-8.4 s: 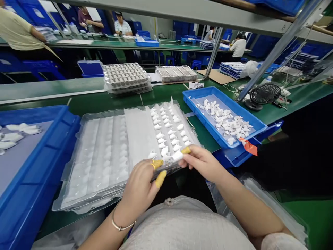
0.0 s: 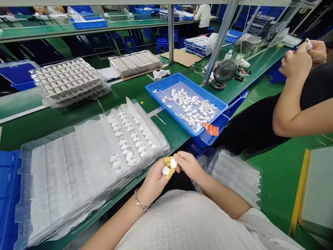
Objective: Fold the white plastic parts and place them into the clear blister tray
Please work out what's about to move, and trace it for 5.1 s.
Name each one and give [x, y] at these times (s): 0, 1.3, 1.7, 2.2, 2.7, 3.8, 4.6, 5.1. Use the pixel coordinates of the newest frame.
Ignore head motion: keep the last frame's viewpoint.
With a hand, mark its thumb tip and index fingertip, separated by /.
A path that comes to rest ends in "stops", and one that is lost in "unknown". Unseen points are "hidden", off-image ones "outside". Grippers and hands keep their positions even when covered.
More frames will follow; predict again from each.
white plastic part: [166, 170] [165, 164] [170, 162] [172, 148] [176, 149] hidden [167, 156] [168, 163]
white plastic part: [173, 163] [172, 154] [176, 154] [179, 141] [182, 144] [190, 120] hidden hidden
left hand: [173, 168]/[175, 167] [171, 161]/[170, 156] [174, 160]/[174, 155] [179, 146]/[178, 141] [177, 148]/[179, 144] [174, 146]/[176, 146] [161, 159]/[166, 152] [167, 167]/[168, 166]
right hand: [173, 156]/[176, 165] [171, 157]/[174, 156] [176, 154]/[178, 155] [181, 143]/[181, 142] [181, 137]/[184, 141] [197, 117]/[197, 125] [169, 155]/[172, 159] [165, 156]/[171, 161]

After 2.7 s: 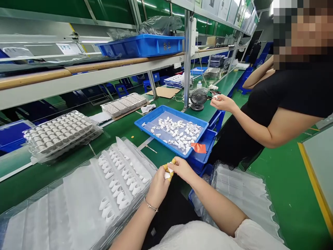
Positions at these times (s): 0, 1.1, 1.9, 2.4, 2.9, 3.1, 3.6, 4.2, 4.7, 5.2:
white plastic part: [167, 176] hidden [158, 186] [159, 193] [163, 190] [161, 190] [159, 186] [159, 188] [154, 196] [159, 203]
white plastic part: [171, 169] [176, 144] hidden hidden hidden hidden hidden hidden hidden hidden
white plastic part: hidden hidden hidden hidden [207, 103] [207, 103] [207, 103] [191, 149] [164, 186] [161, 192]
left hand: [168, 175]/[169, 170] [163, 174]/[166, 173] [152, 191]/[157, 182] [159, 198]/[160, 197] [160, 198]/[163, 195] [159, 198]/[162, 194] [161, 191]/[161, 187] [163, 190]/[163, 188] [162, 196]/[159, 192] [167, 202]/[164, 200]
right hand: [168, 163]/[173, 166] [182, 140]/[183, 148] [158, 184]/[162, 188] [155, 187]/[163, 191] [163, 173]/[168, 183] [160, 181]/[165, 188] [168, 178]/[168, 175] [194, 148]/[190, 147] [168, 177]/[169, 182] [166, 185]/[166, 188]

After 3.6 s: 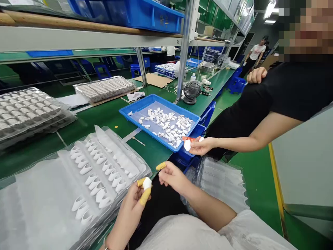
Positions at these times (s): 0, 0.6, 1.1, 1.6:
white plastic part: [147, 183] [148, 186] [141, 195] [147, 203]
white plastic part: [187, 144] [185, 145] [159, 183] [158, 191]
left hand: [150, 189]/[149, 184] [152, 188]/[151, 185] [150, 195]/[147, 190] [156, 201]/[153, 199]
right hand: [158, 174]/[158, 172] [188, 144]/[183, 142] [159, 175]/[159, 179] [156, 183]/[155, 186]

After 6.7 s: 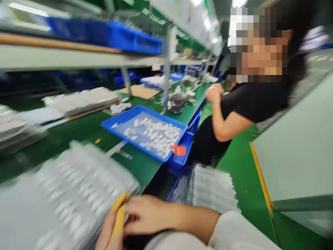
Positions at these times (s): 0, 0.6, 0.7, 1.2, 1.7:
left hand: [129, 205]/[130, 192] [125, 216]/[131, 206] [124, 217]/[129, 206] [127, 222]/[129, 214] [127, 222]/[129, 211]
right hand: [120, 246]/[119, 233] [126, 221]/[124, 214] [126, 220]/[123, 206] [128, 198]/[138, 206] [137, 188]/[142, 196]

